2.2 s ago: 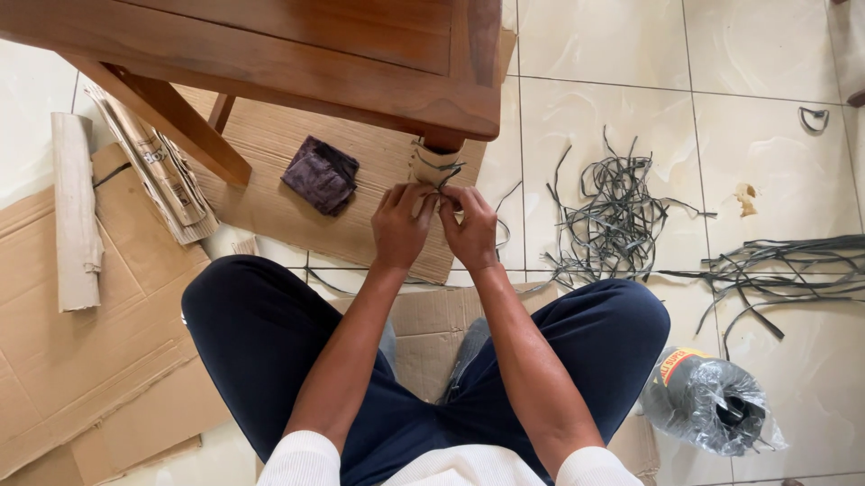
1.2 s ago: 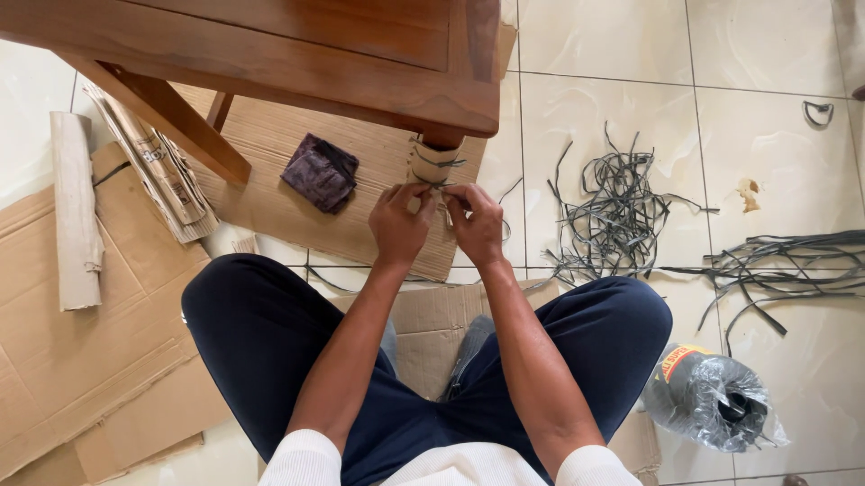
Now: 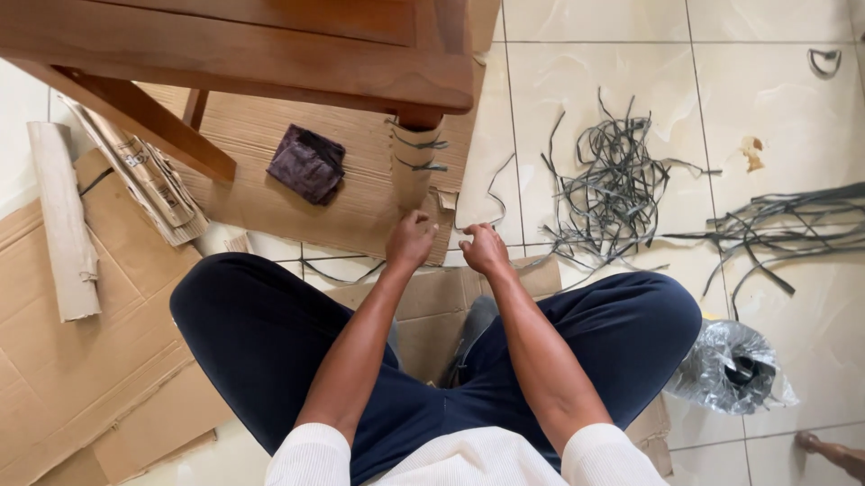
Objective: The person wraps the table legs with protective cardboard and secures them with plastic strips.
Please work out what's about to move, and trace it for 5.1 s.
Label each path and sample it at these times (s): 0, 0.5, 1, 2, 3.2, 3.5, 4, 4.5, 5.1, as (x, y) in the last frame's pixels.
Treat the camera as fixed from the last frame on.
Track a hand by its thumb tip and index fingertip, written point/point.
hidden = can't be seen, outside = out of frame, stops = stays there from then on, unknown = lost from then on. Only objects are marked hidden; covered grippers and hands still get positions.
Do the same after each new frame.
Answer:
dark plastic tie strip: hidden hidden (543, 236) (458, 221) (450, 173) (433, 141) (402, 143) (416, 165) (418, 187)
left hand: (436, 226)/(426, 217) (454, 256)/(447, 247) (463, 258)/(457, 250) (449, 226)/(447, 231) (388, 188)/(375, 164) (369, 147)/(370, 120) (377, 149)/(376, 142) (386, 181)/(385, 183) (405, 191)/(406, 191)
right hand: (461, 243)/(465, 231) (484, 264)/(484, 247) (515, 237)/(518, 228) (469, 226)/(468, 225) (452, 163)/(450, 152) (438, 142)/(435, 139) (437, 146)/(432, 140) (446, 165)/(444, 165) (429, 193)/(426, 187)

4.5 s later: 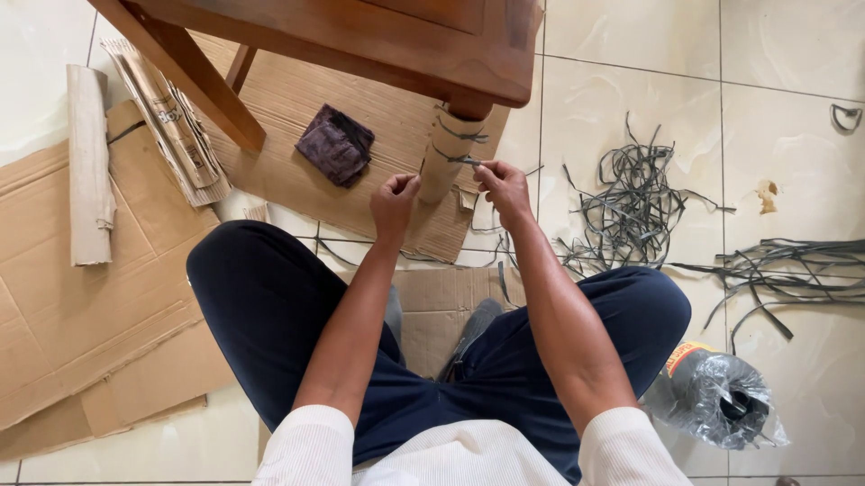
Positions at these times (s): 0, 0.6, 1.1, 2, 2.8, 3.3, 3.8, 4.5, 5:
dark plastic tie strip: (449, 165) (448, 187) (445, 198) (453, 199) (450, 193) stops
left hand: (417, 177)/(416, 179) (433, 189)/(433, 189) (444, 188)/(443, 191) (452, 188)/(451, 188) (448, 194)/(447, 196) (447, 198)/(447, 198) (446, 200)/(445, 196) (438, 187)/(434, 191) (419, 177)/(435, 187)
right hand: (478, 168)/(476, 168) (460, 194)/(456, 188) (455, 198)/(453, 193) (461, 196)/(458, 184) (449, 210)/(447, 207) (446, 188)/(450, 187) (452, 188)/(457, 188) stops

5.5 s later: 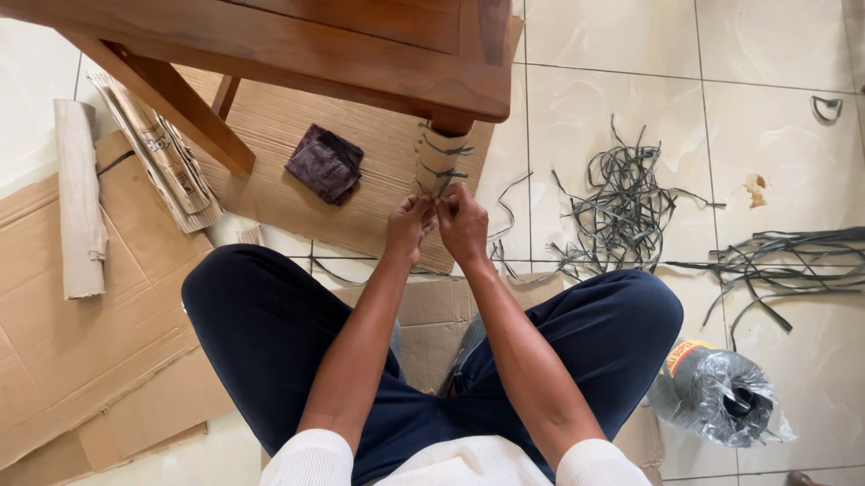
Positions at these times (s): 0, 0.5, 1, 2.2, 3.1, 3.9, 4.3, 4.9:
left hand: (427, 196)/(425, 200) (424, 200)/(428, 195) (430, 205)/(423, 204) (415, 200)/(414, 201) (439, 214)/(436, 209) (423, 195)/(427, 198) stops
right hand: (439, 198)/(446, 194) (440, 200)/(436, 196) (443, 203)/(445, 195) (455, 176)/(465, 178) (445, 196)/(438, 191) (436, 202)/(438, 194) stops

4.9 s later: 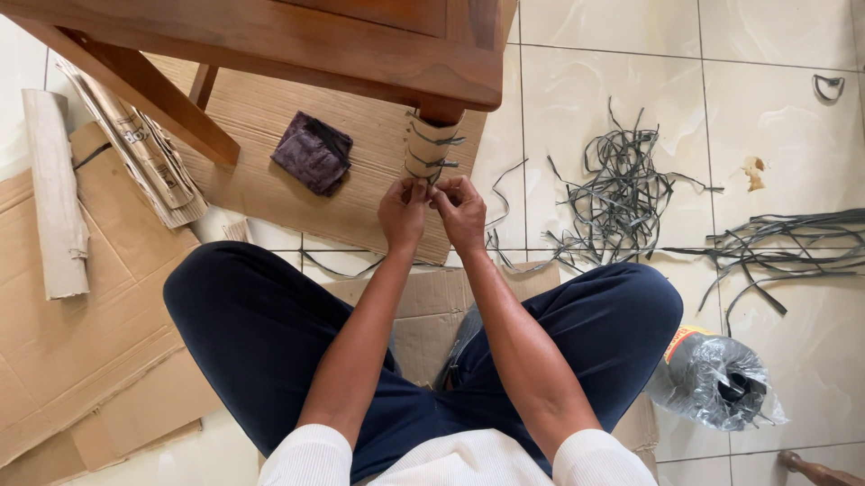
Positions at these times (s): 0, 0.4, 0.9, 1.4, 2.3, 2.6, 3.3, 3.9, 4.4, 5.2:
short dark plastic strip: hidden hidden hidden hidden (502, 243) (502, 243) (505, 243) (507, 243) (510, 231) (542, 229)
left hand: (421, 179)/(423, 186) (422, 182)/(424, 187) (416, 183)/(416, 186) (415, 180)/(416, 184) (412, 176)/(409, 175) (419, 186)/(411, 172) (439, 219)/(440, 215) (468, 231)/(469, 228) (480, 236)/(480, 233) (489, 237)/(485, 234)
right hand: (433, 188)/(438, 189) (436, 190)/(435, 184) (433, 193)/(427, 188) (432, 191)/(434, 187) (453, 183)/(459, 184) (455, 193)/(457, 186) (477, 238)/(483, 233) (517, 268)/(512, 265) (519, 263)/(515, 250) (529, 244)/(531, 237)

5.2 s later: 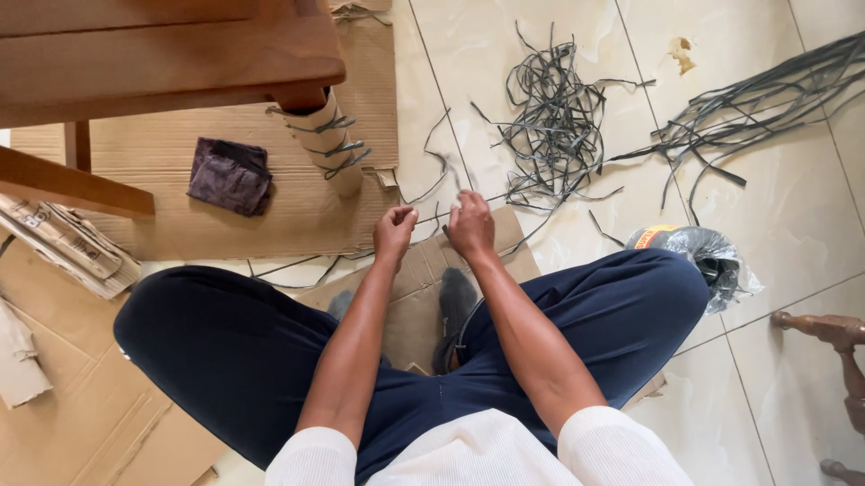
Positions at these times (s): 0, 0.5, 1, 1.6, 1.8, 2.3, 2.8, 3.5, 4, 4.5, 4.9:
dark plastic tie strip: (491, 121) (491, 121) (507, 124) (483, 142) (436, 184) (404, 205) (427, 170) (366, 165) (352, 179) (337, 174) (329, 180)
left hand: (415, 212)/(412, 210) (443, 237)/(432, 222) (449, 243)/(437, 220) (440, 226)/(430, 213) (419, 204)/(416, 203) (383, 195)/(385, 202) (342, 184)/(328, 178) (346, 152)/(315, 138) (325, 168)/(329, 160) (299, 145)/(299, 140) (292, 163)/(294, 164)
right hand: (451, 206)/(453, 199) (483, 183)/(488, 181) (521, 121)/(526, 116) (480, 145)/(477, 141) (438, 179)/(446, 167) (400, 206)/(400, 210) (411, 164)/(412, 164) (359, 137)/(356, 134) (346, 135)/(339, 130) (349, 140)/(330, 132) (355, 143)/(355, 148)

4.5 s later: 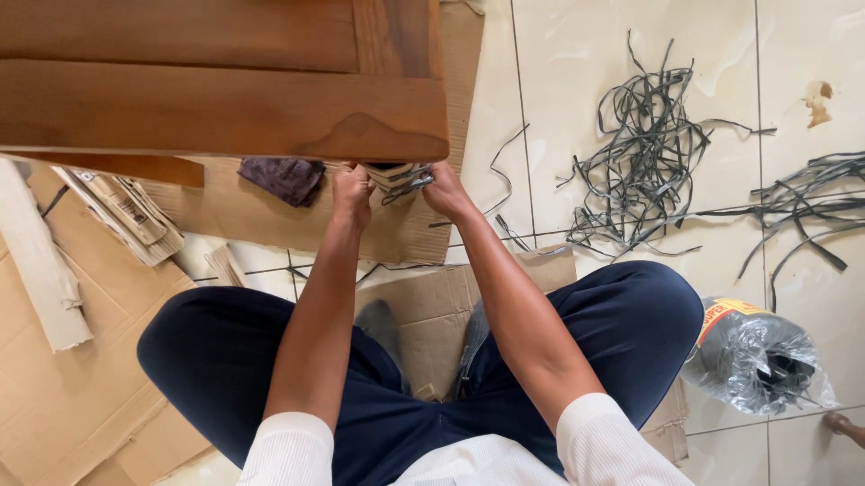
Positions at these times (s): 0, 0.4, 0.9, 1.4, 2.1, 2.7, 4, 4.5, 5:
dark plastic tie strip: (395, 175) (382, 194) (404, 227) (409, 240) (412, 245) (414, 241) (407, 234) stops
left hand: (368, 164)/(370, 159) (359, 190)/(360, 190) (382, 219)/(383, 219) (408, 228)/(404, 235) (414, 241)/(415, 235) (412, 245)/(413, 235) (402, 220)/(404, 223) stops
right hand: (425, 177)/(406, 164) (432, 187)/(431, 189) (424, 222)/(422, 228) (413, 243)/(411, 249) (414, 238)/(418, 231) (417, 237)/(418, 230) (412, 234)/(413, 227) stops

